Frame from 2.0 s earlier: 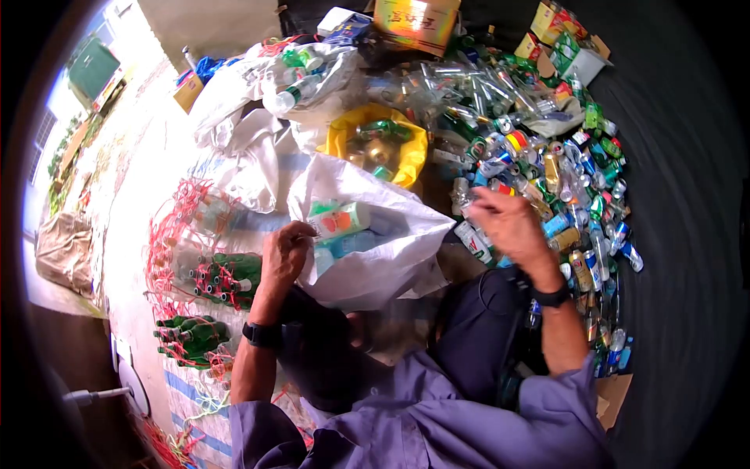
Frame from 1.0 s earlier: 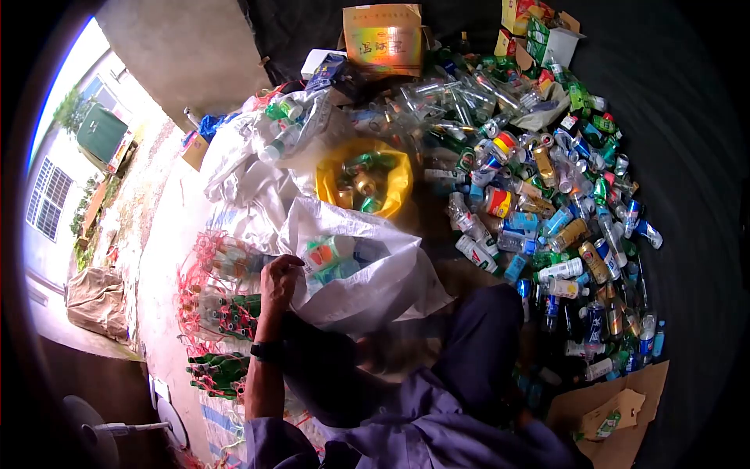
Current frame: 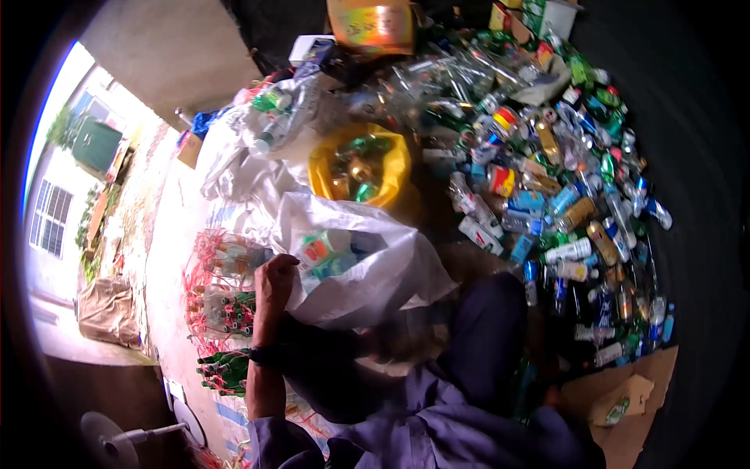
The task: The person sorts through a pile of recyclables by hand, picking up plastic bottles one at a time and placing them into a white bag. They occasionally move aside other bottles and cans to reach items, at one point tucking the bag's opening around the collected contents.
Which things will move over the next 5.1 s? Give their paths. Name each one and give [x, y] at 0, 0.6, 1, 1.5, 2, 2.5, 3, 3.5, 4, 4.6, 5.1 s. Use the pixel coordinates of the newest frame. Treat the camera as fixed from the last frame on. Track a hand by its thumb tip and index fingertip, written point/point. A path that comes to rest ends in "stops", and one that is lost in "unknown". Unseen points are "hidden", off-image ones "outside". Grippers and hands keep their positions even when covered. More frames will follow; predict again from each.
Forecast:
white woven bag: [361, 263] [362, 266] [362, 269] [362, 268] [357, 263] [330, 260] [309, 265] [304, 266] [325, 265] [339, 264] [335, 267]
green plastic bottle with yellow cap: hidden [509, 371] [506, 373] [505, 350] [508, 310] [506, 209] [323, 254] [314, 274] [330, 271] [330, 271] [334, 277]
left hand: [288, 264]/[294, 259] [284, 264]/[289, 258] [286, 261]/[291, 255] [288, 264]/[294, 257] [286, 266]/[292, 261] [273, 280]/[278, 269] [261, 290]/[266, 278] [266, 295]/[269, 283] [272, 291]/[275, 280] [342, 326]/[340, 317] [346, 289]/[343, 256]
right hand: [518, 385]/[519, 384] [515, 373]/[524, 372] [496, 382]/[501, 385] [491, 358]/[495, 363] [515, 361]/[518, 360] [506, 246]/[515, 224] [354, 272]/[333, 235] [338, 280]/[319, 257] [398, 248]/[419, 221] [407, 239]/[401, 233] [398, 243]/[389, 237]

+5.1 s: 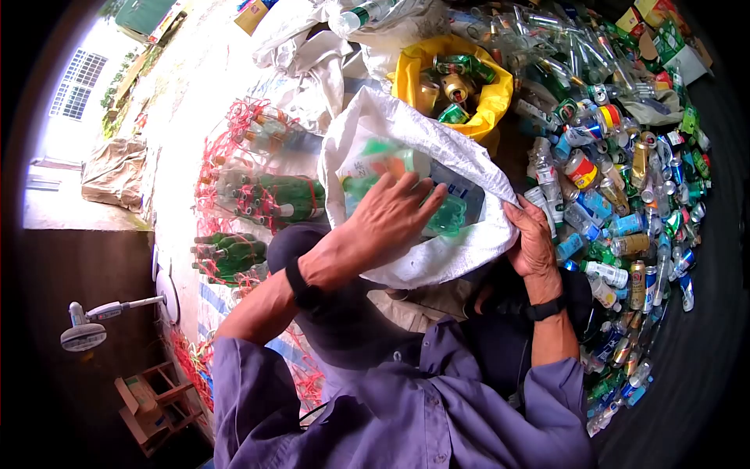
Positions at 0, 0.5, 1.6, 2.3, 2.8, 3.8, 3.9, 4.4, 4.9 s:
white woven bag: [416, 193] [413, 191] [418, 196] [430, 204] [426, 213] [424, 219] [423, 214] [432, 194] [437, 199]
green plastic bottle with yellow cap: [410, 205] [450, 208] [412, 236] [440, 243] [415, 272] [410, 284] [411, 282] [407, 262] [407, 264]
left hand: [420, 226]/[436, 186] [441, 228]/[443, 189] [389, 242]/[391, 197] [431, 255]/[427, 231] [436, 246]/[442, 234] [447, 269]/[453, 254] [448, 263]/[456, 246] [454, 256]/[466, 234] [451, 251]/[462, 230]
right hand: [507, 200]/[495, 186] [507, 202]/[493, 190] [509, 203]/[494, 191] [509, 182]/[500, 174] [495, 189]/[486, 182] [545, 194]/[511, 185] [543, 196]/[509, 196] [452, 252]/[452, 241] [468, 246]/[465, 253]

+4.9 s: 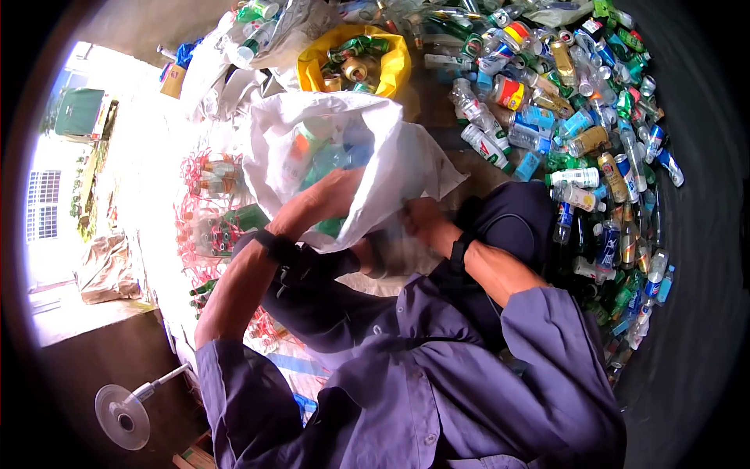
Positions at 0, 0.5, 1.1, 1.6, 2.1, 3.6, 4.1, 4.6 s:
white woven bag: [349, 164] [351, 165] [348, 166] [333, 143] [333, 151] [367, 161] [354, 164] [355, 169]
green plastic bottle with yellow cap: [332, 224] [319, 217] [302, 209] stops
left hand: [370, 200]/[377, 179] [399, 203]/[411, 183] [304, 180]/[300, 168] [250, 160]/[255, 157] [264, 153]/[272, 140] [270, 165]/[277, 153] stops
right hand: [403, 196]/[402, 203] [405, 204]/[408, 210] [407, 202]/[409, 206] [405, 180]/[408, 188] [395, 195]/[394, 202] [379, 202]/[379, 210] [608, 242]/[603, 237] [515, 327]/[521, 321]

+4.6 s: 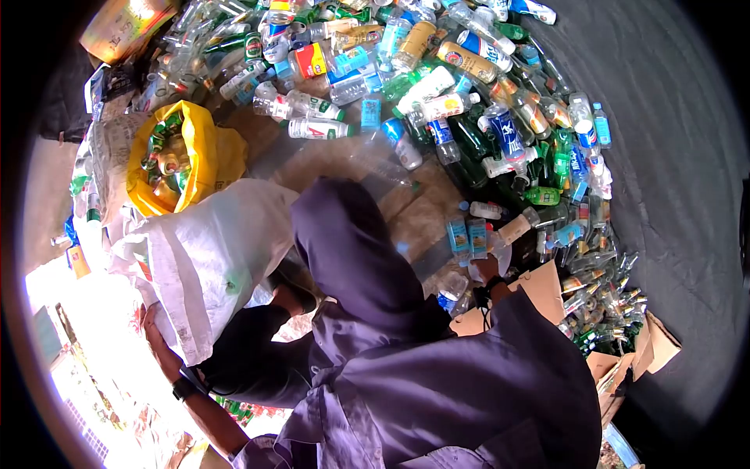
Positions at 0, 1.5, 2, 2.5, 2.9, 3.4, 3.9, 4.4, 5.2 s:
white woven bag: [209, 260] [196, 266] [166, 285] [151, 306] [148, 304] [150, 303] [148, 312] [151, 305] [190, 281]
clear bottle with blue label and cap: [477, 239] [437, 197] [434, 153] [91, 320] [173, 316] [167, 321] [173, 309] [161, 327] hidden
left hand: [151, 319]/[152, 301] [141, 326]/[143, 314] [138, 324]/[136, 316] [137, 331]/[134, 320] [138, 333]/[137, 321] [137, 328]/[134, 320] [127, 340]/[125, 327] [135, 328]/[131, 318] [142, 340]/[141, 320]
right hand: [472, 257]/[475, 248] [429, 221]/[429, 205] [435, 172]/[433, 161] [131, 329]/[96, 297] [193, 318]/[181, 295] [176, 321]/[145, 314] [185, 308]/[172, 296] [186, 336]/[165, 313] [407, 180]/[409, 168]

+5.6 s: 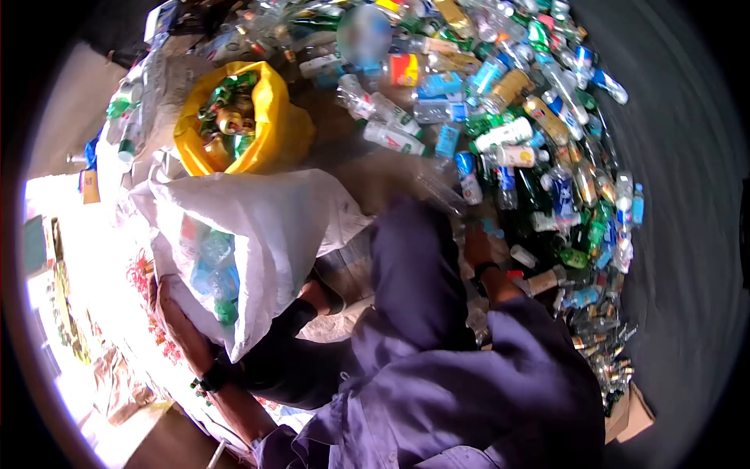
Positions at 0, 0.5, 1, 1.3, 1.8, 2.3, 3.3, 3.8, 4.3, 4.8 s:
white woven bag: [248, 249] [229, 244] [206, 255] [194, 265] [189, 275] [191, 273] [223, 254] [210, 269] stops
clear bottle with blue label and cap: [487, 229] [473, 206] [451, 172] [298, 123] [196, 261] [233, 232] [228, 270] [233, 260] [236, 244] [206, 279]
left hand: [166, 288]/[171, 271] [154, 275]/[161, 259] [157, 282]/[157, 269] [149, 293]/[149, 278] [151, 291]/[147, 279] [152, 292]/[148, 280] [220, 286]/[192, 258] [251, 270]/[227, 249] [264, 267]/[244, 238] [226, 269]/[219, 253]
right hand: [469, 235]/[468, 220] [462, 239]/[464, 235] [446, 184]/[457, 170] [341, 115]/[356, 71] [215, 267]/[184, 233] [251, 244]/[234, 206] [258, 197]/[270, 196] [253, 198]/[266, 198] [243, 200]/[253, 206] [242, 205]/[246, 208]

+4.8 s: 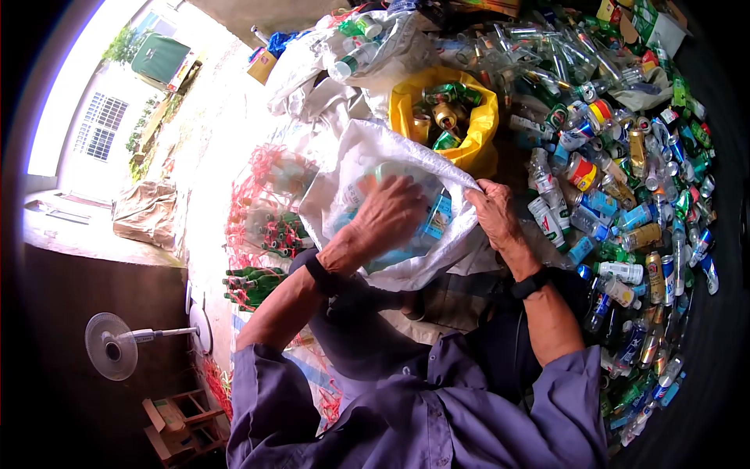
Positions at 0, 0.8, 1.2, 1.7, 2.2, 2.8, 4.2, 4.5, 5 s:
white woven bag: [393, 209] [402, 200] [413, 180] [444, 181] [435, 199] [421, 200] [429, 196] [416, 180] [389, 185]
clear bottle with white and yellow label: [619, 292] [619, 292] [619, 292] [619, 292] [619, 292] [619, 292] [612, 290] [609, 251] [377, 149]
left hand: [414, 219]/[419, 204] [329, 212]/[328, 201] [329, 167]/[331, 153] [359, 172]/[367, 162] [360, 177]/[370, 176] [346, 195]/[347, 172] [352, 175]/[365, 168] [353, 172]/[357, 161] [319, 181]/[325, 168]
right hand: [466, 188]/[462, 192] [485, 174]/[479, 174] [518, 165]/[511, 163] [528, 168]/[524, 171] [588, 170]/[578, 165] [578, 298]/[579, 303] [583, 299]/[595, 292] [590, 287]/[599, 279] [461, 182]/[472, 126]

